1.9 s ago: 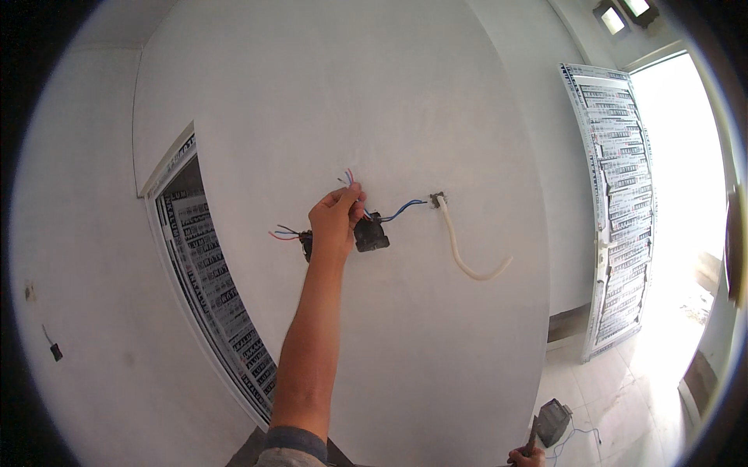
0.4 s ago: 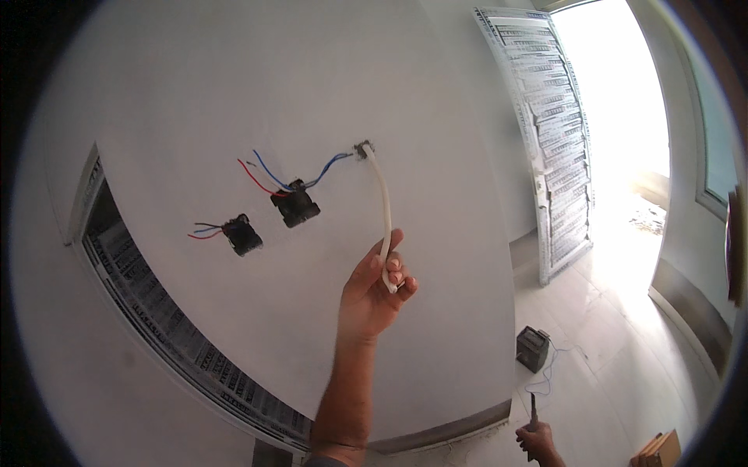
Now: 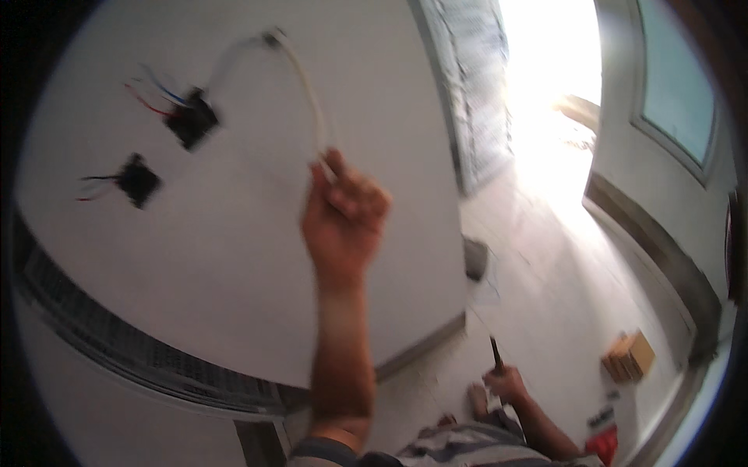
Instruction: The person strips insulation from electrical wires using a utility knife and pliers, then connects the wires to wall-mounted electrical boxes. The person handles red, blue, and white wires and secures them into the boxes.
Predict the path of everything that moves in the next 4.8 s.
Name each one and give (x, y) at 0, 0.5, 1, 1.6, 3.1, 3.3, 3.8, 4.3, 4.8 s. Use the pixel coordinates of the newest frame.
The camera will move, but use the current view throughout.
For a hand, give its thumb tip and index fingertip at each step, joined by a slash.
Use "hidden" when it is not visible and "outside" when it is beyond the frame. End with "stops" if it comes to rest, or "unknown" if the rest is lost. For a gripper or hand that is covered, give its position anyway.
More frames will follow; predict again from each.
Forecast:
utility knife: (497, 356) (524, 398) (556, 399) (599, 395) (529, 387) (515, 379) (511, 376) (515, 381) (490, 365)
blue-handled cutting pliers: hidden (607, 413) (607, 413) (607, 413) (608, 419) (596, 420) (576, 424) (564, 412) (546, 430)
white sheathed cable: (313, 103) (299, 125) hidden hidden hidden hidden hidden hidden hidden
left hand: (311, 168)/(332, 146) (309, 168)/(325, 153) (479, 417)/(476, 424) (572, 416)/(569, 418) (514, 398)/(508, 397) (500, 392)/(494, 390) (498, 390)/(493, 389) (502, 398)/(497, 397) (482, 381)/(472, 375)
right hand: (486, 377)/(490, 380) (513, 420)/(516, 421) (522, 423)/(526, 418) (583, 423)/(580, 423) (598, 421)/(602, 420) (587, 424)/(593, 423) (576, 427)/(578, 425) (570, 411)/(563, 415) (549, 436)/(544, 436)

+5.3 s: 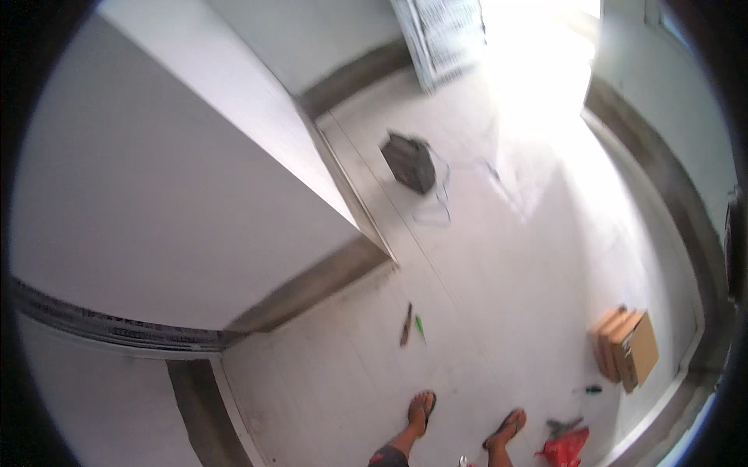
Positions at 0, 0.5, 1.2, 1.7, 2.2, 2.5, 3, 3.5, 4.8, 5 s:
blue-handled cutting pliers: (464, 462) hidden hidden hidden (327, 191) hidden hidden hidden hidden hidden
left hand: outside (303, 422)/(303, 412) unknown
right hand: outside (486, 459)/(485, 462) (473, 386)/(472, 384) (467, 333)/(470, 327) (332, 218)/(340, 217) unknown

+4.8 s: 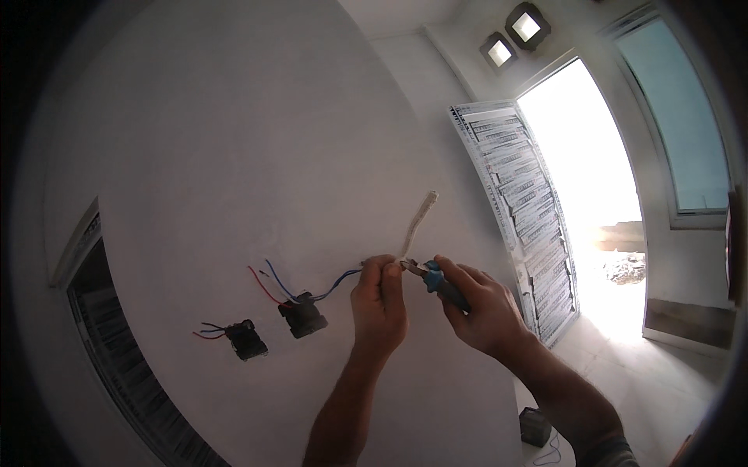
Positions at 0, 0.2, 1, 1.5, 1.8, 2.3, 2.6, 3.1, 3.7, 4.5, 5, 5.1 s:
blue-handled cutting pliers: (438, 281) (436, 281) (451, 298) (540, 298) (556, 296) (486, 318) (471, 323) (466, 321) (467, 319) (460, 321) (450, 333) (449, 332)
white sheathed cable: (402, 255) (399, 255) (399, 277) (386, 289) (402, 309) (410, 301) (412, 301) (410, 300) (409, 301) (406, 304) (391, 313) (391, 313)
left hand: (392, 265)/(400, 267) (388, 266)/(396, 269) (391, 284)/(393, 282) (390, 290)/(387, 261) (428, 325)/(431, 313) (444, 327)/(446, 318) (442, 328)/(440, 320) (440, 329)/(436, 321) (438, 332)/(432, 323) (431, 335)/(423, 323) (412, 344)/(413, 330) (410, 346)/(413, 332)
right hand: (447, 301)/(442, 258) (446, 300)/(439, 256) (449, 310)/(455, 300) (537, 317)/(529, 304) (553, 311)/(547, 297) (522, 332)/(496, 308) (500, 332)/(474, 302) (494, 328)/(471, 304) (483, 321)/(482, 307) (485, 325)/(472, 303) (461, 341)/(455, 324) (464, 340)/(453, 320)

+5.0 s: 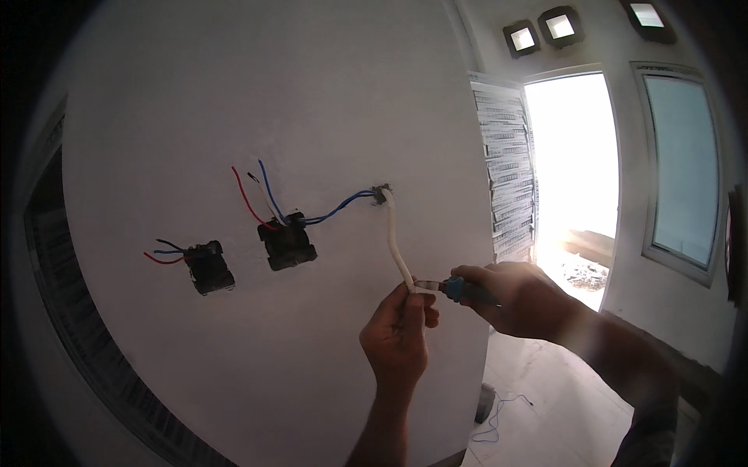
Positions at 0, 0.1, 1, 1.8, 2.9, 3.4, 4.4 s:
blue-handled cutting pliers: (458, 290) (456, 289) (443, 296) (436, 295) (438, 368) (359, 321) (371, 236)
white sheathed cable: (396, 255) (397, 255) (390, 255) (396, 259) (411, 289) (409, 278) (405, 282)
left hand: (417, 296)/(418, 279) (414, 297)/(417, 282) (403, 294)/(415, 303) (389, 294)/(418, 304) (464, 352)/(412, 327) (385, 271)/(364, 271) (387, 232)/(374, 232)
right hand: (470, 301)/(464, 280) (472, 300)/(461, 275) (451, 310)/(453, 297) (454, 304)/(446, 293) (451, 389)/(448, 347) (431, 265)/(413, 278) (423, 310)/(409, 332)

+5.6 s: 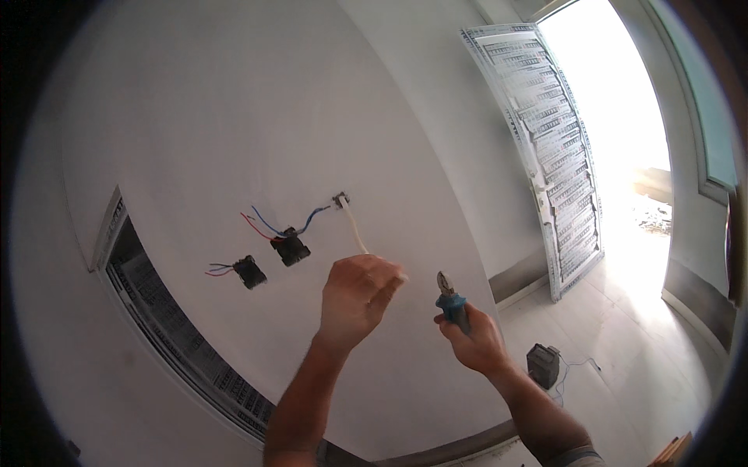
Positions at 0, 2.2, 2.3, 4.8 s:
blue-handled cutting pliers: (451, 306) (443, 289) (449, 289) (389, 263)
white sheathed cable: (363, 248) (348, 251) (356, 248) hidden
left hand: (395, 278)/(397, 268) (319, 269)/(319, 275) (338, 271)/(334, 274) (306, 295)/(310, 282)
right hand: (447, 322)/(446, 312) (425, 307)/(424, 287) (425, 305)/(422, 290) (362, 239)/(377, 208)

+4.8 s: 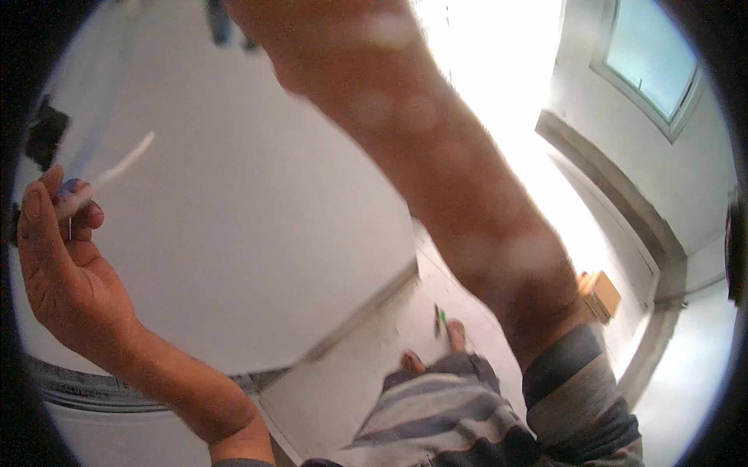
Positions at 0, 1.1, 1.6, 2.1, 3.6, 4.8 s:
blue-handled cutting pliers: (222, 23) hidden hidden outside outside (374, 3)

